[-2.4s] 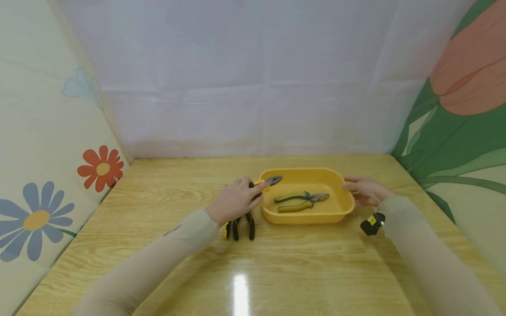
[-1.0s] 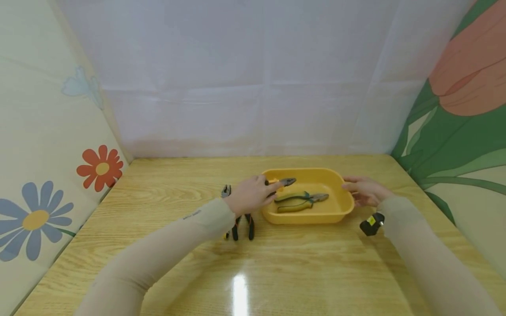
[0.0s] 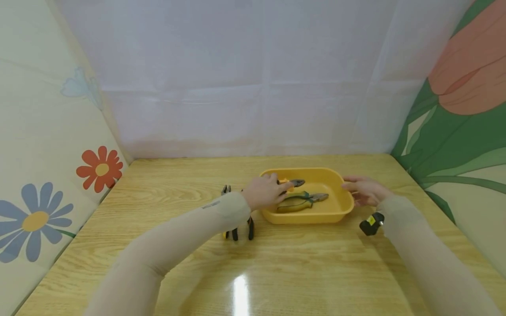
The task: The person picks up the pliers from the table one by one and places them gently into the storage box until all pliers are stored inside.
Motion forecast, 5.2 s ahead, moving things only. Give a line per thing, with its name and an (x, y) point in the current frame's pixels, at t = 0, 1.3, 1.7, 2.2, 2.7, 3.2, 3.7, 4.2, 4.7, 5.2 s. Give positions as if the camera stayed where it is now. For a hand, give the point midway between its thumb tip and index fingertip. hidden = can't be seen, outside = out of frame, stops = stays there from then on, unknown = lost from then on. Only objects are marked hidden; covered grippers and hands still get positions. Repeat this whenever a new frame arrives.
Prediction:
orange and black combination pliers: (288, 184) (299, 187) (300, 186) (300, 185) (299, 186) (298, 187) stops
left hand: (295, 192) (308, 194) (310, 193) (309, 191) (307, 190) (304, 193) (308, 197) (298, 191) (289, 190) (280, 191)

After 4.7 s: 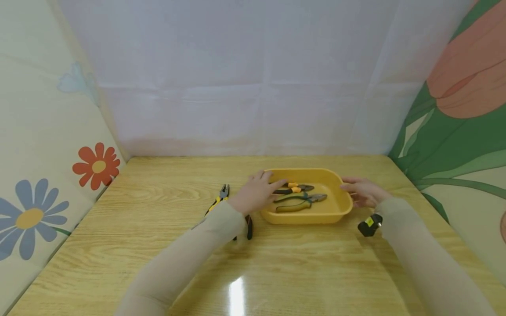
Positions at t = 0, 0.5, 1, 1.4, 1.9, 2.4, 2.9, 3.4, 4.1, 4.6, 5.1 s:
left hand: (288, 191) (280, 191) (272, 195) (265, 198) (258, 200) (250, 203) (243, 210) (238, 213) (230, 217) stops

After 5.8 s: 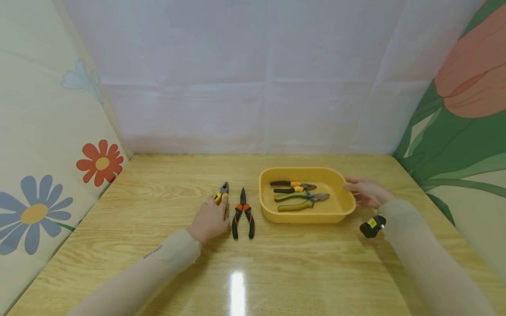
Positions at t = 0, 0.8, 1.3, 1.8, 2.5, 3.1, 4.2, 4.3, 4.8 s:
yellow and black combination pliers: (221, 198) (222, 198) (223, 195) (227, 194) (237, 192) (246, 190) (260, 187) (261, 187) (266, 187)
left hand: (229, 209) (229, 210) (229, 207) (231, 209) (240, 207) (247, 205) (260, 202) (261, 202) (265, 203)

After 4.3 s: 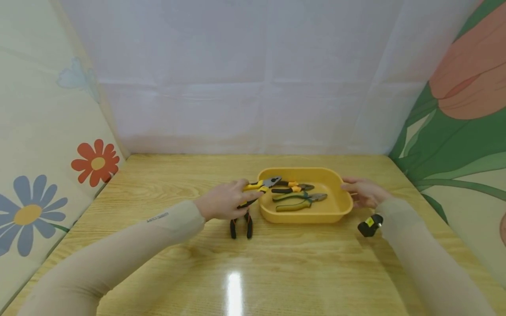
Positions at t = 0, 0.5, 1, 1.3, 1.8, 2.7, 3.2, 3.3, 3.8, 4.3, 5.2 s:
yellow and black combination pliers: (259, 187) (265, 187) (270, 187) (272, 188) (278, 192) (283, 189) (290, 189) (292, 189) (298, 190) (304, 192) (308, 202)
left hand: (260, 202) (263, 203) (267, 202) (270, 202) (274, 206) (278, 202) (287, 202) (289, 203) (295, 201) (302, 203) (307, 210)

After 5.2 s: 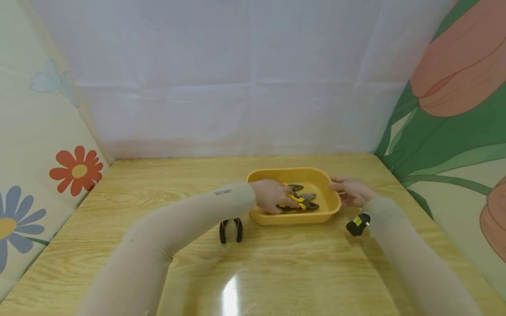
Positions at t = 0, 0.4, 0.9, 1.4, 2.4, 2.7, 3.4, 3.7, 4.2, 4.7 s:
left hand: (297, 211) (294, 212) (283, 196) (267, 189) (246, 195) (243, 200) (244, 212) (246, 217) (247, 224) (241, 225)

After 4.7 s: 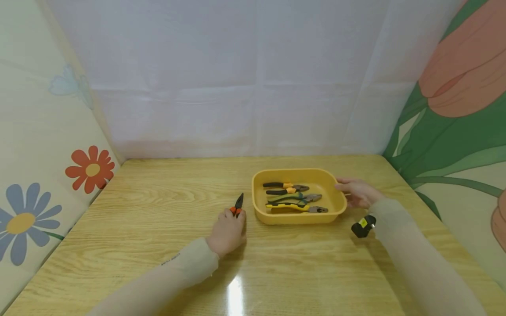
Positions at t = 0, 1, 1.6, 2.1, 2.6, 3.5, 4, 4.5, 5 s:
red and black needle-nose pliers: (236, 212) (232, 209) (229, 204) (230, 197) (234, 191) (245, 185) (254, 183) (259, 181) (268, 182)
left hand: (246, 224) (245, 219) (240, 213) (241, 206) (244, 202) (254, 197) (262, 195) (266, 193) (274, 194)

